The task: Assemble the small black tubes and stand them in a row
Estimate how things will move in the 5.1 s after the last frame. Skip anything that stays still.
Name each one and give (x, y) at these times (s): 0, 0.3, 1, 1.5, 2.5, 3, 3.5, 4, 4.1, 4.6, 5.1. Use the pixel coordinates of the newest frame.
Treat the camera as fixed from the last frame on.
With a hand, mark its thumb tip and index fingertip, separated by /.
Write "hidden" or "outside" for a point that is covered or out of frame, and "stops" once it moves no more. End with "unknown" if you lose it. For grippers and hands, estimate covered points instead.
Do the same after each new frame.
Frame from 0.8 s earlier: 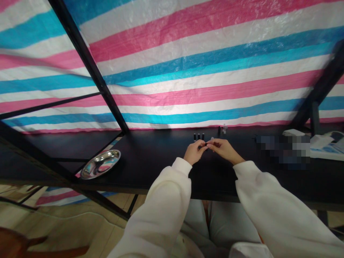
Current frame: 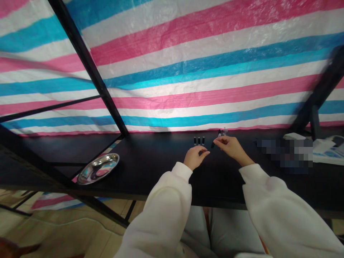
small black tube: (214, 143) (224, 134) (221, 134) stops
left hand: (210, 153)/(208, 152) (210, 153)/(209, 155) (212, 157)/(210, 161) stops
right hand: (214, 142)/(214, 143) (226, 132)/(228, 135) (222, 134)/(223, 135) (221, 134)/(222, 135) (225, 140)/(226, 140) (224, 138)/(226, 139) (224, 139)/(226, 139) (225, 140)/(227, 140) (226, 141)/(227, 141) (214, 149)/(215, 148) (204, 143)/(207, 144)

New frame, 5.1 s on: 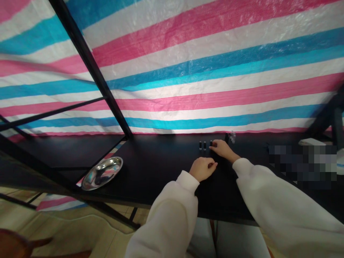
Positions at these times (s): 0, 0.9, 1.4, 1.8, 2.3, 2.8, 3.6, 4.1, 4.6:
small black tube: (211, 145) (214, 155) (215, 156) (214, 157) (214, 158) (214, 160) (215, 158) (214, 160) (217, 161)
left hand: (217, 164)/(215, 169) (212, 152)/(211, 154) (211, 152)/(210, 154) (208, 150)/(207, 157) (206, 148)/(204, 158) (214, 153)/(211, 157) (216, 159)/(212, 159) (216, 160)/(212, 162) (218, 162)/(214, 162)
right hand: (210, 147)/(213, 149) (216, 156)/(212, 153) (217, 152)/(218, 157) (217, 153)/(218, 157) (216, 154)/(218, 157) (214, 158)/(211, 156) (215, 156)/(213, 153) (214, 159)/(213, 158) (217, 159)/(218, 160)

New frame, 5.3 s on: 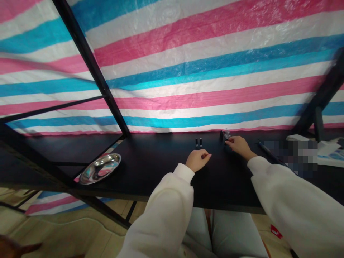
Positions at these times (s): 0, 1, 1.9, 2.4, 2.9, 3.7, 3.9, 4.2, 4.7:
small black tube: (201, 142) (201, 142) (201, 142) (201, 142) (201, 142) (201, 142) (200, 142) (200, 142) (205, 148)
left hand: (211, 155)/(209, 160) (211, 155)/(208, 160) (211, 155)/(208, 160) (211, 155)/(208, 160) (211, 155)/(208, 160) (198, 149)/(199, 154) (198, 149)/(198, 154) (198, 149)/(198, 154) (209, 151)/(208, 149)
right hand: (226, 142)/(228, 144) (223, 140)/(225, 142) (228, 142)/(230, 143) (226, 141)/(229, 141) (226, 142)/(229, 141) (209, 151)/(210, 150) (200, 149)/(202, 147) (201, 147)/(203, 146) (209, 154)/(210, 154)

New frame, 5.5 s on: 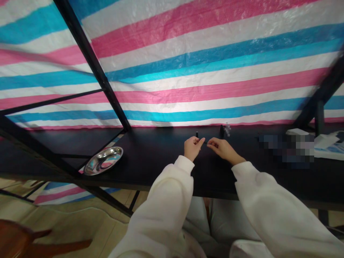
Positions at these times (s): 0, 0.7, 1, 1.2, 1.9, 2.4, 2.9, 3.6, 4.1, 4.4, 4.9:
small black tube: (206, 144) (205, 144) (205, 143) (205, 143) (206, 144) (217, 136) (225, 135) (224, 135) (224, 135) (226, 136) (227, 135)
left hand: (204, 139)/(201, 143) (209, 145)/(207, 144) (207, 142)/(205, 143) (206, 140)/(203, 143) (208, 147)/(205, 150) (208, 146)/(207, 148) (207, 146)/(206, 151) stops
right hand: (208, 146)/(208, 146) (208, 148)/(208, 148) (207, 146)/(207, 146) (208, 146)/(206, 146) (207, 146)/(207, 146) (216, 136)/(218, 137) (227, 135)/(228, 135) (224, 135)/(226, 134) (224, 136)/(225, 136) (228, 139)/(228, 139) (229, 138)/(230, 139)

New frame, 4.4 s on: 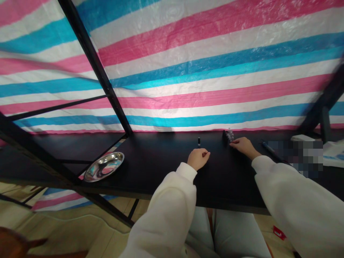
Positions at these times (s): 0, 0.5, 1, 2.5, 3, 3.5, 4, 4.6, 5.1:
small black tube: (199, 142) (199, 142) (199, 142) (199, 142) (199, 147) (209, 149) stops
left hand: (210, 153)/(209, 158) (210, 154)/(209, 158) (210, 154)/(209, 158) (197, 151)/(196, 154) (202, 147)/(200, 147) (208, 145)/(205, 150) (205, 143)/(203, 150) (203, 142)/(200, 151) (204, 142)/(200, 153)
right hand: (231, 145)/(232, 145) (232, 144)/(233, 145) (230, 143)/(232, 144) (200, 147)/(202, 143) (203, 149)/(204, 150) (210, 149)/(210, 151) (210, 150)/(210, 152) (210, 150)/(210, 151) (209, 152)/(207, 150)

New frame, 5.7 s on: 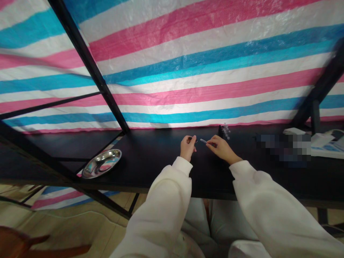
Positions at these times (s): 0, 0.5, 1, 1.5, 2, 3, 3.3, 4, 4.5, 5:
small black tube: (203, 141) (205, 146) (213, 142) (225, 138) stops
left hand: (197, 136)/(195, 140) (208, 150)/(205, 154) (208, 150)/(206, 146) (205, 148)/(204, 144) (205, 148)/(205, 146) (205, 149)/(205, 148) stops
right hand: (206, 144)/(206, 144) (205, 149)/(205, 148) (213, 140)/(214, 142) (226, 137)/(229, 137) (223, 139)/(225, 138) (229, 143)/(230, 143) (228, 141)/(229, 142) (228, 143)/(230, 143) (233, 143)/(234, 143) (247, 137)/(254, 133)

